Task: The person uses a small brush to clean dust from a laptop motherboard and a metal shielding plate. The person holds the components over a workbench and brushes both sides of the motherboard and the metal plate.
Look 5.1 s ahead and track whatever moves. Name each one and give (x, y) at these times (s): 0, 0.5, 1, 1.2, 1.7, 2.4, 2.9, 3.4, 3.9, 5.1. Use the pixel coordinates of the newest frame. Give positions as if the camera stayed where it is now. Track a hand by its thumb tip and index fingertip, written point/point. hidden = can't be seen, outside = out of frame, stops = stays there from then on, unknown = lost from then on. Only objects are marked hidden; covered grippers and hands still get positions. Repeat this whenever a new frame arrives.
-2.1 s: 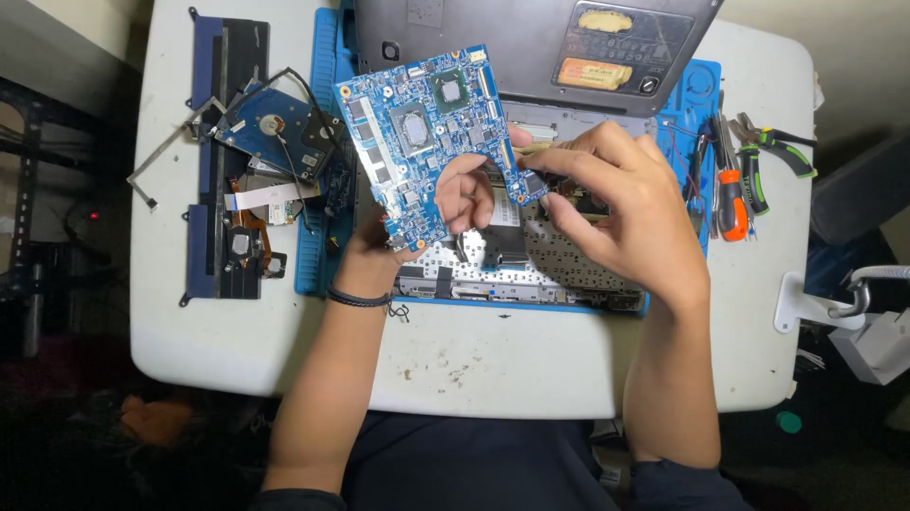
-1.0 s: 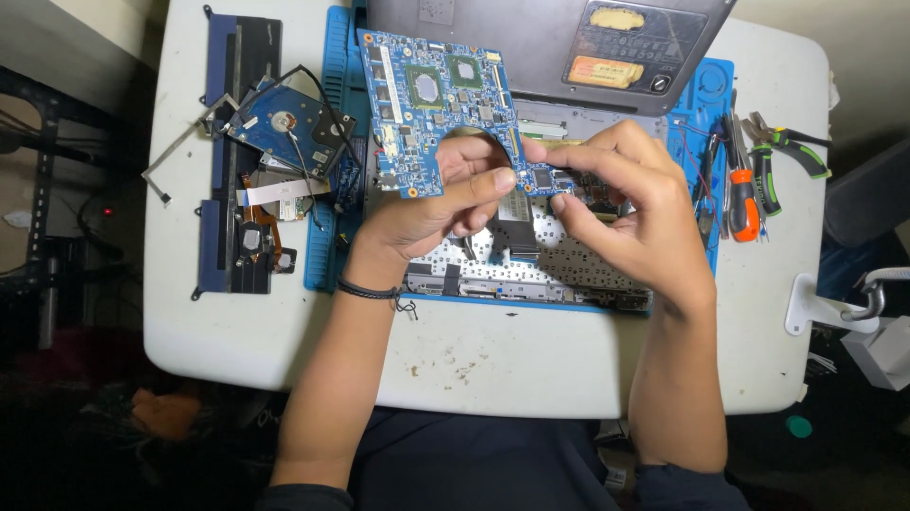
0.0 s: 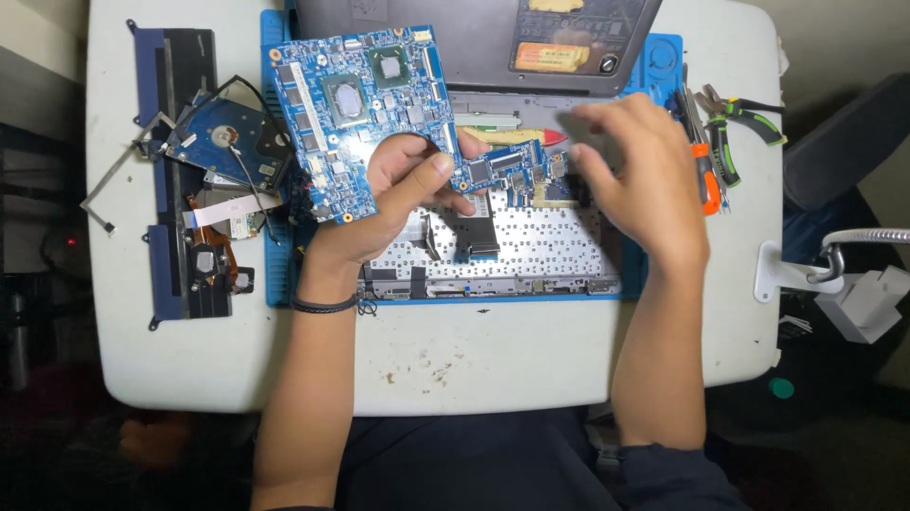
blue laptop motherboard: (381, 116) (380, 119) (389, 122) (383, 120) (381, 111) (364, 110) (384, 124) (367, 113) (386, 119) (382, 89)
small wooden brush with red tip: (509, 136) (556, 124) (613, 137) (634, 133) (594, 142) (597, 119) (641, 115) (598, 130) (618, 138) (620, 129)
left hand: (450, 160)/(481, 153) (450, 166)/(479, 162) (457, 162)/(481, 157) (453, 157)/(480, 152) (447, 148)/(477, 140) (434, 140)/(459, 120) (448, 152)/(470, 132) (434, 139)/(462, 120) (448, 152)/(480, 158) (436, 127)/(469, 154)
right hand: (579, 150)/(575, 116) (604, 119)/(610, 99) (666, 116)/(678, 105) (667, 111)/(690, 112) (631, 139)/(656, 129) (629, 144)/(655, 140) (659, 138)/(695, 142) (627, 133)/(665, 138) (670, 122)/(706, 118) (676, 113)/(714, 119)

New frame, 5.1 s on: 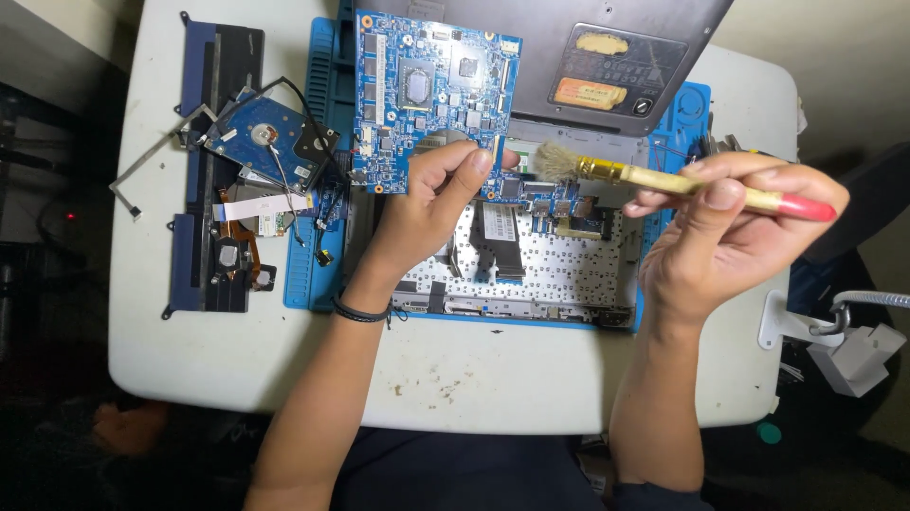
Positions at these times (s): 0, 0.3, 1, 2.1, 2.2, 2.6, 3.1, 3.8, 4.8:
blue laptop motherboard: (438, 114) (437, 106) (433, 104) (416, 97) (411, 95) (395, 88) (385, 88) stops
small wooden brush with red tip: (680, 185) (692, 184) (674, 186) (581, 217) (600, 213) (655, 197) (593, 199) (619, 208) (622, 201)
left hand: (487, 156)/(511, 183) (480, 155)/(515, 166) (476, 148)/(514, 149) (463, 140)/(499, 132) (461, 139)/(497, 130) (450, 134)/(448, 166) (441, 130)/(460, 146) (437, 131)/(444, 163) (439, 132)/(433, 174)
right hand: (730, 174)/(763, 182) (736, 166)/(767, 173) (712, 170)/(751, 185) (590, 215)/(634, 223) (615, 207)/(661, 223) (667, 197)/(726, 208) (616, 215)/(648, 212) (648, 223)/(684, 212) (646, 214)/(679, 205)

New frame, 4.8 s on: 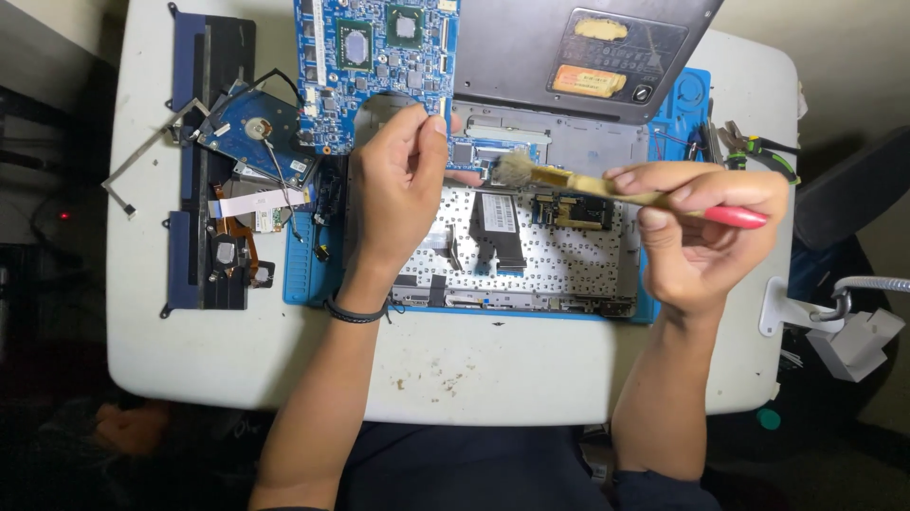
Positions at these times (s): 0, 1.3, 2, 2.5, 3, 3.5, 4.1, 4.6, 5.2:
blue laptop motherboard: (381, 75) (384, 74) (373, 73) (391, 76) (396, 77) (404, 78) (432, 46) (479, 63) (501, 89)
small wooden brush with red tip: (626, 192) (662, 183) (673, 195) (699, 179) (654, 173) (633, 170) (634, 163) (636, 160) (659, 191)
left hand: (437, 124)/(432, 168) (442, 126)/(463, 140) (430, 120)/(447, 154) (448, 128)/(454, 164) (450, 131)/(449, 171) (462, 139)/(442, 177) (484, 161)/(474, 88) (487, 171)/(487, 110) (469, 163)/(482, 122)
right hand: (650, 204)/(683, 195) (687, 192)/(728, 182) (698, 201)/(739, 184) (735, 185)/(785, 168) (686, 182)/(727, 173) (663, 169)/(699, 154) (681, 169)/(712, 155) (668, 181)/(706, 173) (673, 201)/(712, 201)

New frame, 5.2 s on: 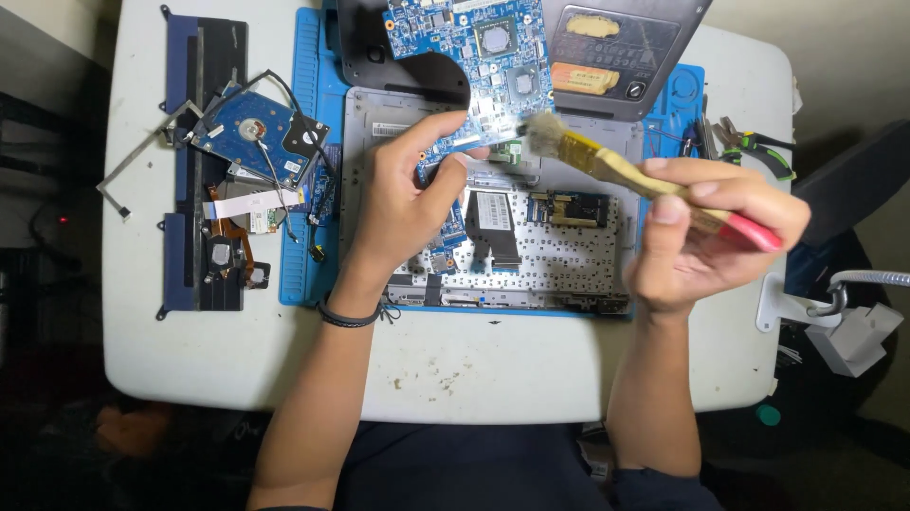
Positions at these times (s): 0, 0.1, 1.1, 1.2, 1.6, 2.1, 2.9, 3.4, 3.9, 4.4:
blue laptop motherboard: (491, 85) (492, 86) (514, 118) (511, 118) (517, 124) (473, 98) (479, 107) (485, 108) stops
small wooden brush with red tip: (648, 185) (649, 182) (631, 181) (631, 179) (645, 185) (608, 215) (578, 212) (568, 215) (607, 199) (601, 212)
left hand: (460, 160)/(473, 118) (460, 158)/(471, 117) (458, 184)/(497, 157) (459, 183)/(494, 156) (461, 185)/(502, 158) (431, 164)/(460, 130) (432, 173)/(466, 141) (435, 179)/(472, 144) stops
right hand: (663, 194)/(701, 193) (680, 195)/(724, 196) (513, 172)/(524, 174) (513, 172)/(522, 177) (535, 168)/(544, 171) (614, 330)/(611, 247) (580, 321)/(585, 249) (588, 299)/(581, 243) (613, 253)/(611, 221) (614, 281)/(606, 234)

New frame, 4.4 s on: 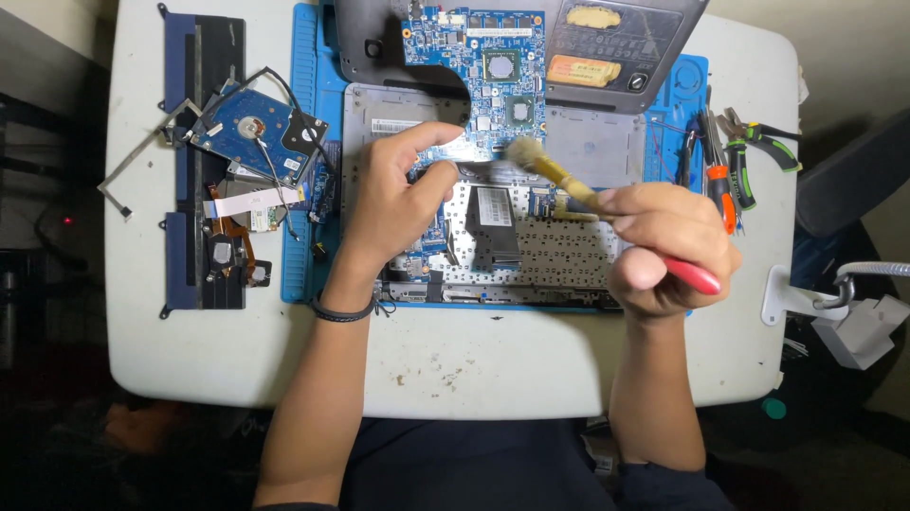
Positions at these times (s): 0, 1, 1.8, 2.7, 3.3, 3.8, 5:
blue laptop motherboard: (488, 101) (490, 104) (516, 128) (510, 123) (520, 134) (528, 137) (497, 106)
small wooden brush with red tip: (604, 207) (637, 181) (606, 176) (650, 166) (696, 146) (714, 121) (681, 28)
left hand: (439, 174)/(474, 142) (446, 169)/(467, 143) (466, 168)/(493, 157) (469, 168)/(480, 154) (480, 177)/(492, 161) (484, 182)/(496, 172) (461, 163)/(479, 148)
right hand: (618, 277)/(610, 229) (651, 209)/(645, 192) (632, 253)/(626, 202) (653, 206)/(657, 201) (751, 159)/(727, 140) (789, 172)/(782, 126) (790, 42)/(749, 34)

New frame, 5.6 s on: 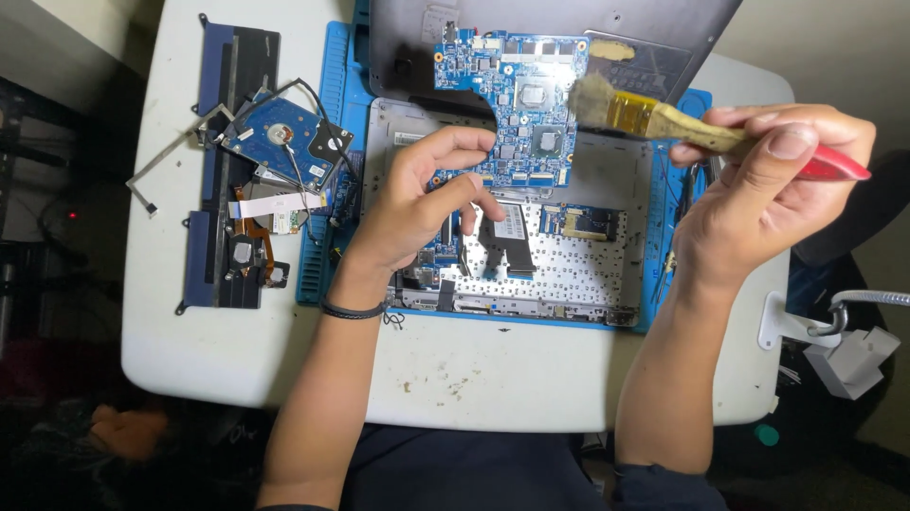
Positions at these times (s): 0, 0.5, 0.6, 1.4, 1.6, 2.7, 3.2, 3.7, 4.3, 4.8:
blue laptop motherboard: (513, 128) (510, 126) (510, 127) (502, 121) (505, 125) (535, 147) (534, 150) (532, 150) (528, 147) (526, 143)
small wooden brush with red tip: (711, 136) (699, 136) (704, 163) (686, 168) (691, 163) (620, 124) (594, 126) (594, 131) (607, 128) (628, 135)
left hand: (480, 175)/(498, 148) (483, 167)/(493, 134) (482, 167)/(493, 133) (476, 161)/(486, 132) (478, 164)/(487, 135) (501, 185)/(517, 141) (500, 188)/(515, 146) (500, 185)/(514, 147) (496, 183)/(509, 145) (496, 181)/(509, 140)
right hand: (797, 133)/(776, 126) (781, 136)/(755, 129) (782, 132)/(755, 141) (759, 136)/(732, 146) (759, 135)/(726, 140) (676, 149)/(662, 132) (648, 156)/(628, 133) (652, 147)/(628, 130) (673, 149)/(658, 129) (677, 149)/(663, 145)

